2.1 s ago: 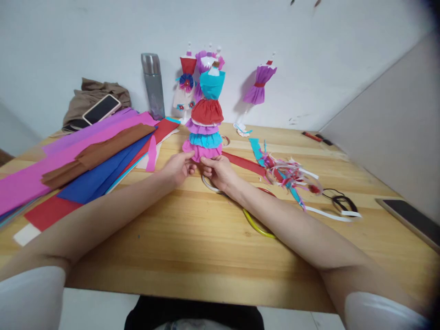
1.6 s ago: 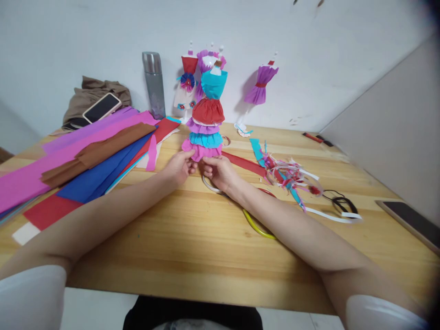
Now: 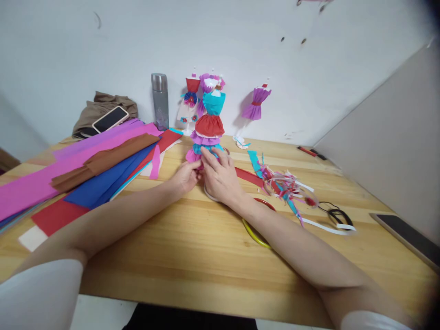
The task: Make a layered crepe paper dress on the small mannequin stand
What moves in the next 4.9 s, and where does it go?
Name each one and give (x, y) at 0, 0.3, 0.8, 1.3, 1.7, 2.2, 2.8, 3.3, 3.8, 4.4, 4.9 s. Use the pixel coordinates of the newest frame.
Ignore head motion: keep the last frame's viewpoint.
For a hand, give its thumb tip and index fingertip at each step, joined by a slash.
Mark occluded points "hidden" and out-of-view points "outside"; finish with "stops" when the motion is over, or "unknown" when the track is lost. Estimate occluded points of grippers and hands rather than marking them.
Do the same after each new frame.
mannequin in tiered teal, red and pink paper dress: (209, 129) (208, 130) (207, 131) (203, 130) (207, 128) (214, 128) (214, 127) (214, 127) (214, 126) (218, 121) (224, 115)
left hand: (205, 161)/(201, 160) (206, 163)/(200, 161) (205, 160)/(199, 159) (203, 161)/(195, 161) (201, 160)/(194, 159) (191, 151)/(183, 159) (197, 151)/(193, 152) (197, 150)/(194, 153) (205, 151)/(196, 156) (190, 154)/(188, 158) (199, 163)/(198, 161)
right hand: (204, 171)/(197, 157) (202, 173)/(195, 159) (218, 152)/(214, 150) (210, 98)/(209, 94) (207, 76)/(210, 83) (221, 82)/(222, 87) (222, 82)/(220, 89) (223, 81)/(222, 90) (222, 82)/(220, 89) (226, 74)/(228, 81) (230, 59)/(234, 69)

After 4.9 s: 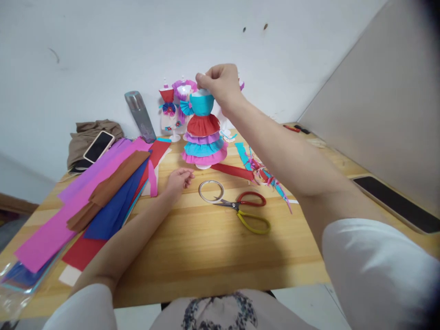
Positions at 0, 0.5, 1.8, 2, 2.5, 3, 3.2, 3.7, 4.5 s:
mannequin in tiered teal, red and pink paper dress: (203, 127) (195, 135) (194, 139) (194, 139) (193, 139) (195, 141) (196, 141) (196, 141) (194, 137)
left hand: (192, 172)/(191, 171) (166, 154)/(181, 155) (175, 152)/(180, 149) (176, 152)/(179, 151) (175, 151)/(178, 152) (180, 156)/(181, 153) (182, 156)/(182, 154) (184, 156)/(184, 156) (185, 158)/(182, 155)
right hand: (195, 76)/(201, 87) (182, 90)/(198, 99) unknown

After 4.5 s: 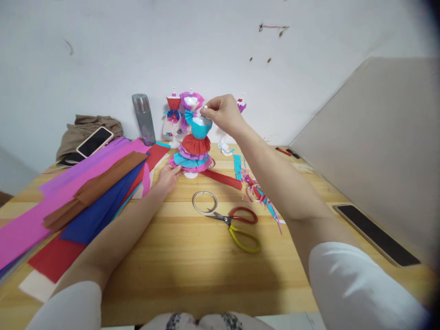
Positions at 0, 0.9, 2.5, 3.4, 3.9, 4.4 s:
left hand: (183, 164)/(181, 162) (172, 154)/(180, 155) (190, 152)/(186, 143) (191, 155)/(189, 148) (182, 154)/(186, 143) (185, 152)/(186, 149)
right hand: (197, 109)/(204, 116) (198, 108)/(205, 114) (196, 109)/(204, 115) (199, 155)/(197, 137) (199, 153)/(196, 142) (199, 153)/(196, 143)

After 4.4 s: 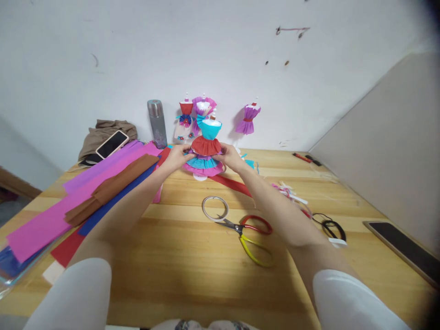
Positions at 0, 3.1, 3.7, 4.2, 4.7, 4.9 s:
mannequin in tiered teal, red and pink paper dress: (206, 147) (205, 145) (193, 140) (194, 144) (185, 138) (183, 137)
scissors with red and yellow handles: (244, 232) (244, 232) (244, 232) (244, 233) (269, 216) (285, 206)
left hand: (196, 156)/(197, 152) (210, 152)/(207, 138) (196, 145)/(197, 136) (191, 146)/(192, 140) (184, 142)/(185, 132) (183, 143)/(183, 131)

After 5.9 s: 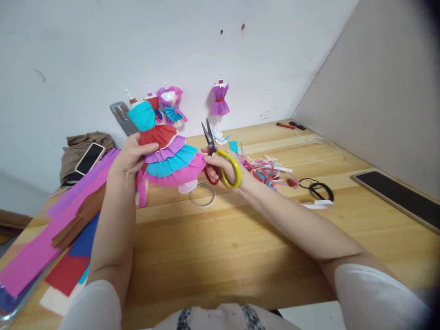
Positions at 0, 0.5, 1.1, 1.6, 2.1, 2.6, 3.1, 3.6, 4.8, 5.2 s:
mannequin in tiered teal, red and pink paper dress: (159, 140) (161, 144) (146, 129) (146, 123) (164, 129) (165, 137) (167, 136) (159, 134) (179, 133) (187, 129)
scissors with red and yellow handles: (215, 156) (230, 156) (224, 154) (205, 182) (235, 152) (250, 144) (246, 138) (224, 157) (233, 146) (241, 140)
left hand: (161, 145)/(160, 132) (161, 145)/(162, 137) (144, 125)/(142, 124) (139, 118)/(143, 118) (159, 123)/(158, 120) (168, 138)/(164, 125) (175, 139)/(167, 125) (156, 127)/(150, 126) (155, 120)/(171, 121) (112, 119)/(155, 134)
right hand: (200, 156)/(203, 151) (216, 173)/(216, 149) (219, 151)/(211, 149) (194, 180)/(198, 181) (224, 141)/(219, 149) (230, 154)/(235, 134) (228, 130)/(232, 130) (208, 149)/(213, 152) (221, 133)/(220, 145) (228, 128)/(224, 126)

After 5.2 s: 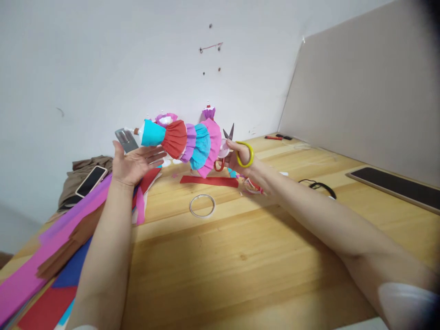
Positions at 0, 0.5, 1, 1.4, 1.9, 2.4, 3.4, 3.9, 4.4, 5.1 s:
mannequin in tiered teal, red and pink paper dress: (182, 141) (198, 187) (211, 183) (216, 183) (184, 163) (171, 157) (163, 155) stops
scissors with red and yellow handles: (232, 148) (236, 144) (249, 134) (246, 133) (254, 123) (230, 147) (225, 154) stops
left hand: (118, 133)/(155, 146) (180, 189)/(182, 181) unknown
right hand: (219, 139)/(216, 139) (221, 145)/(225, 152) (233, 138)/(239, 142) (234, 134)/(239, 144) (246, 121)/(231, 123) (216, 148)/(205, 146) (203, 157)/(215, 162) (206, 157)/(218, 163) (204, 156)/(215, 165) (203, 155)/(221, 164)

